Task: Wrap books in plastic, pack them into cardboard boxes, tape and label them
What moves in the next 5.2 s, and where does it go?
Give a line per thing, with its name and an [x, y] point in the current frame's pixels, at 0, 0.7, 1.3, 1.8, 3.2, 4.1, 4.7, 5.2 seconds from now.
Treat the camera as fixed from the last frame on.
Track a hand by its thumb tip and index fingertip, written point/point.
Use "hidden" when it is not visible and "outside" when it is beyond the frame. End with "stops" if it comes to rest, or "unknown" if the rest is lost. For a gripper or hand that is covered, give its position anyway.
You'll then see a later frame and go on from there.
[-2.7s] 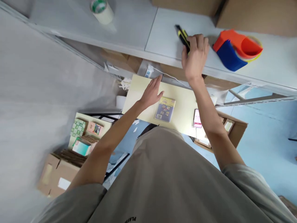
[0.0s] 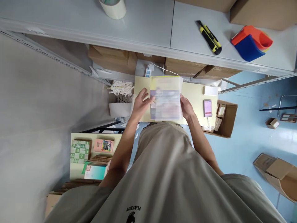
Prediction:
plastic-wrapped yellow and blue book: [166, 98] [152, 97] [145, 90] [143, 91] [146, 92] stops
cardboard box with white labels: [54, 202] [54, 202] [54, 202] [54, 202] [54, 202] outside [116, 156] [151, 151]
left hand: [155, 97]/[151, 88] [151, 102]/[149, 93] [143, 94]/[142, 89] [140, 93]/[139, 90] [101, 213]/[95, 207] outside outside [121, 169]/[116, 163]
right hand: [179, 93]/[173, 98] [158, 93]/[158, 100] [147, 102]/[146, 97] [146, 103]/[147, 98] [103, 212]/[114, 199] outside/[98, 213] [123, 194]/[128, 175] [176, 157]/[179, 147]

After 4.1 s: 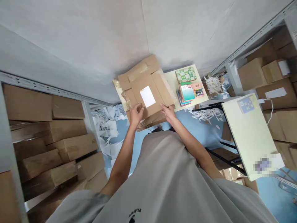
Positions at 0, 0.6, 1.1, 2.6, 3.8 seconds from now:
cardboard box with white labels: [145, 90] [209, 100] [258, 131] outside outside
left hand: [143, 108]/[142, 105] [170, 83]/[165, 76] [225, 108]/[222, 102] [272, 117]/[262, 116] [294, 117]/[281, 117]
right hand: [159, 102]/[160, 105] [237, 117]/[233, 115] [257, 149]/[256, 148] outside/[285, 154] outside

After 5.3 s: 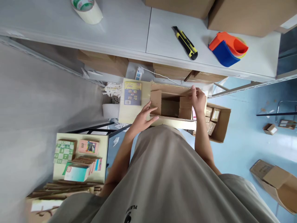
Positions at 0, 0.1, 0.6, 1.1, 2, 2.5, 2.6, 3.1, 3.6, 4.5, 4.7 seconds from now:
cardboard box with white labels: [172, 104] [172, 104] [173, 107] [173, 106] [190, 108] [190, 108] [190, 108] [190, 108] [190, 108] [190, 108] [158, 105]
orange and blue tape dispenser: [228, 49] [228, 49] [228, 49] [228, 49] [225, 49] [209, 69] [205, 73] [184, 99] [165, 110] [171, 109] [164, 106]
left hand: [158, 117]/[158, 109] [157, 114]/[156, 111] [154, 110]/[152, 100] [153, 105]/[152, 99] [214, 78]/[214, 65] [200, 91]/[198, 85] [196, 97]/[191, 92] [182, 113]/[175, 109] [153, 103]/[154, 101] [139, 100]/[140, 104] [147, 102]/[146, 105]
right hand: [194, 86]/[190, 93] [192, 90]/[189, 94] [189, 108]/[189, 102] [189, 106]/[188, 102] [222, 55]/[228, 47] unknown

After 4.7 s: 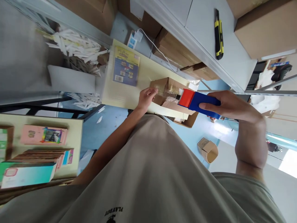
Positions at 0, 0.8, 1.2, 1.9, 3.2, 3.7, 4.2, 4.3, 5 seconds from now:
cardboard box with white labels: [169, 94] [167, 93] [170, 94] [176, 97] [183, 100] [178, 100] [180, 98] [178, 97] [204, 105]
orange and blue tape dispenser: [199, 102] [189, 102] [190, 104] [192, 103] [203, 109] [194, 108] [189, 104] [190, 103] [229, 51]
left hand: [159, 88]/[155, 91] [161, 92]/[159, 90] [170, 102]/[171, 90] [165, 101]/[167, 92] [158, 92]/[158, 96] [157, 92]/[157, 96] [160, 89]/[159, 94] [159, 89]/[157, 93] [243, 84]/[248, 74]
right hand: [196, 106]/[204, 110] [183, 103]/[199, 109] [184, 105]/[200, 111] [189, 104]/[199, 108] [211, 110]/[208, 112] [199, 109]/[200, 110] [194, 108]/[195, 107] [195, 107]/[196, 107] [239, 66]/[234, 62]

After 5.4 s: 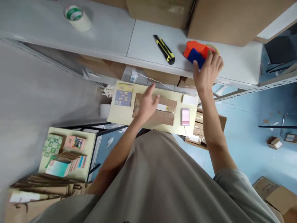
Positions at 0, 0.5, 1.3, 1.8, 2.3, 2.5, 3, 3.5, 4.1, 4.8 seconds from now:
plastic-wrapped yellow and blue book: [124, 95] [124, 95] [124, 95] [124, 95] [124, 95] [124, 95] [124, 95] [124, 95] [124, 95] [104, 90]
cardboard box with white labels: [155, 110] [154, 109] [152, 101] [153, 108] [154, 106] [158, 96] [160, 100] [171, 105] stops
left hand: [157, 95]/[155, 84] [146, 109]/[139, 106] [131, 111]/[132, 109] [135, 117]/[137, 117] [137, 103]/[137, 99] [139, 103]/[136, 95] [140, 111]/[134, 102] [124, 107]/[119, 103] [123, 103]/[120, 99] [101, 92]/[108, 95]
right hand: [201, 60]/[208, 57] [166, 110]/[173, 110] [171, 119]/[169, 119] [168, 120]/[168, 120] [170, 111]/[174, 108] [172, 111]/[176, 105] [170, 116]/[175, 114] [134, 117]/[140, 123] [125, 95]/[130, 98] [105, 95]/[111, 97]

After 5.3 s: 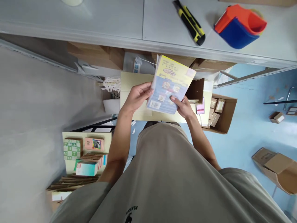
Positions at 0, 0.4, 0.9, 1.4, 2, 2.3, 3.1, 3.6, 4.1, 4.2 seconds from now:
plastic-wrapped yellow and blue book: [170, 85] [186, 75] [182, 94] [179, 97] [176, 94] [176, 94] [176, 94] hidden hidden hidden
cardboard box with white labels: [196, 92] [177, 91] [175, 90] [174, 92] [176, 91] [175, 91] [173, 94] [173, 91] [173, 92] [174, 94]
left hand: [153, 89]/[152, 87] [165, 78]/[164, 74] [172, 92]/[175, 90] [170, 98]/[174, 92] [163, 104]/[161, 90] [168, 105]/[163, 93] [168, 110]/[159, 89] [162, 95]/[154, 82] [161, 96]/[158, 86] [161, 98]/[158, 87]
right hand: [171, 96]/[166, 94] [190, 95]/[187, 92] [192, 100]/[190, 96] [191, 100]/[190, 94] [192, 80]/[193, 74] [191, 78]/[194, 70] [189, 83]/[188, 82] [191, 88]/[190, 88] [193, 93]/[191, 89] [193, 95]/[191, 91]

